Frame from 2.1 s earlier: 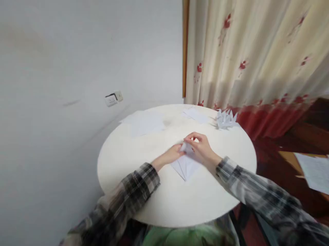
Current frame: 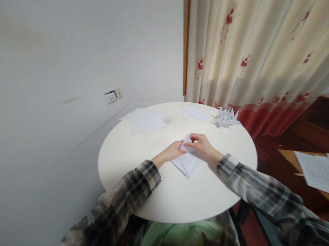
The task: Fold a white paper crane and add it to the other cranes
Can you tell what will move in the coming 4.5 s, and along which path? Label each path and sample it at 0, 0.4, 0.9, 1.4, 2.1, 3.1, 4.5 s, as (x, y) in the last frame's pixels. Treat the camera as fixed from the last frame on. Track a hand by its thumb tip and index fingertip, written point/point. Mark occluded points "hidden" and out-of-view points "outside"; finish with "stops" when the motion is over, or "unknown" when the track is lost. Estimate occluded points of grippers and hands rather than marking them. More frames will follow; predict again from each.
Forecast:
left hand: (186, 153)/(191, 146) (187, 152)/(190, 146) (183, 152)/(184, 143) (183, 156)/(190, 153) (186, 161)/(187, 160) (185, 161)/(189, 157) (184, 161)/(190, 156)
right hand: (184, 144)/(185, 143) (185, 144)/(185, 143) (186, 141)/(187, 139) (186, 141)/(189, 137) (198, 151)/(198, 150) (195, 155)/(190, 148) (208, 155)/(197, 156)

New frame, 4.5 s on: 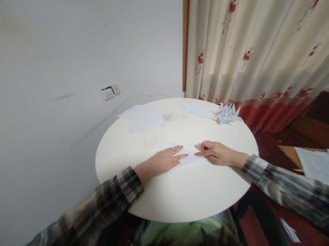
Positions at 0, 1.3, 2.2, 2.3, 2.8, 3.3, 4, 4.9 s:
partly folded white paper crane: (181, 156) (180, 152) (176, 151) (178, 154) (190, 169) (191, 175) (191, 178) (191, 178)
left hand: (180, 162)/(187, 156) (181, 159)/(182, 146) (166, 161)/(165, 148) (170, 166)/(169, 154) (188, 182)/(191, 172) (186, 187)/(193, 167) (187, 188)/(194, 168) (183, 177)/(184, 161)
right hand: (207, 155)/(195, 156) (178, 171)/(178, 146) (195, 164)/(190, 144) (196, 160)/(191, 143) (189, 154)/(185, 137) (188, 154)/(185, 139) (183, 143)/(185, 133) unknown

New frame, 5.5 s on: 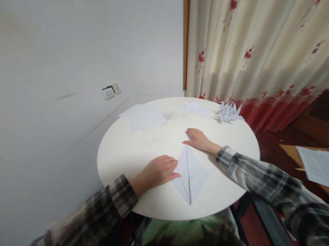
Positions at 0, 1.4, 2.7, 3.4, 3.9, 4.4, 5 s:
left hand: (180, 176)/(179, 167) (192, 178)/(198, 169) (192, 178)/(201, 168) (170, 174)/(177, 168) (170, 175)/(175, 170) (170, 174)/(180, 169) (189, 174)/(190, 155)

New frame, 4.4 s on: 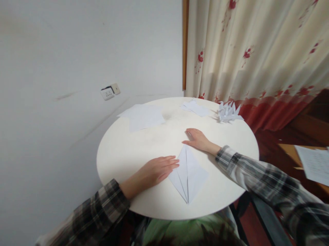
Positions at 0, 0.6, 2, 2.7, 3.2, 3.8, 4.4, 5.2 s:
partly folded white paper crane: (188, 173) (185, 173) (184, 181) (183, 164) (182, 160) (182, 160) (182, 160) (178, 157)
left hand: (170, 171)/(180, 167) (189, 171)/(190, 153) unknown
right hand: (183, 142)/(185, 132) (182, 144)/(185, 132) (190, 149)/(189, 143) (180, 143)/(184, 137) stops

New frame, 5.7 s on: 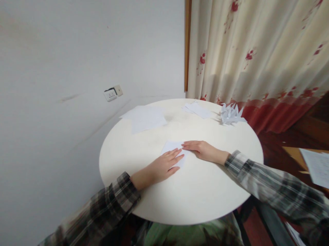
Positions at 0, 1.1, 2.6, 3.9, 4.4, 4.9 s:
partly folded white paper crane: (174, 154) (174, 155) (179, 146) (184, 151) stops
left hand: (178, 167)/(184, 157) (182, 173)/(187, 161) (173, 138)/(175, 139) (185, 167)/(188, 152) (181, 147)/(184, 146) (186, 153)/(191, 153)
right hand: (194, 150)/(182, 150) (185, 154)/(177, 147) (192, 145)/(189, 134) (190, 153)/(183, 144) (189, 156)/(182, 144) (189, 147)/(182, 145)

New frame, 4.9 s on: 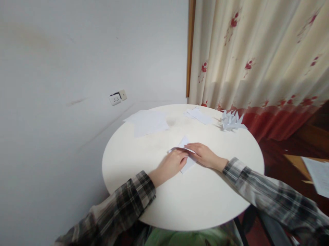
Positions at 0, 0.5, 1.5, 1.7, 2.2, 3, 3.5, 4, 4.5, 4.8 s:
left hand: (187, 158)/(191, 158) (187, 159)/(190, 155) (185, 156)/(189, 147) (185, 159)/(189, 149) (189, 164)/(190, 155) (187, 164)/(190, 157) (187, 167)/(189, 155) (186, 169)/(189, 148) (185, 168)/(187, 155) (185, 170)/(189, 161)
right hand: (189, 152)/(182, 150) (194, 152)/(192, 151) (203, 153)/(193, 154) (199, 156)/(193, 156) (193, 153)/(190, 151) (197, 154)/(190, 153) (193, 153)/(188, 152) (190, 153)/(185, 151) (188, 155)/(186, 153) (188, 154)/(187, 153)

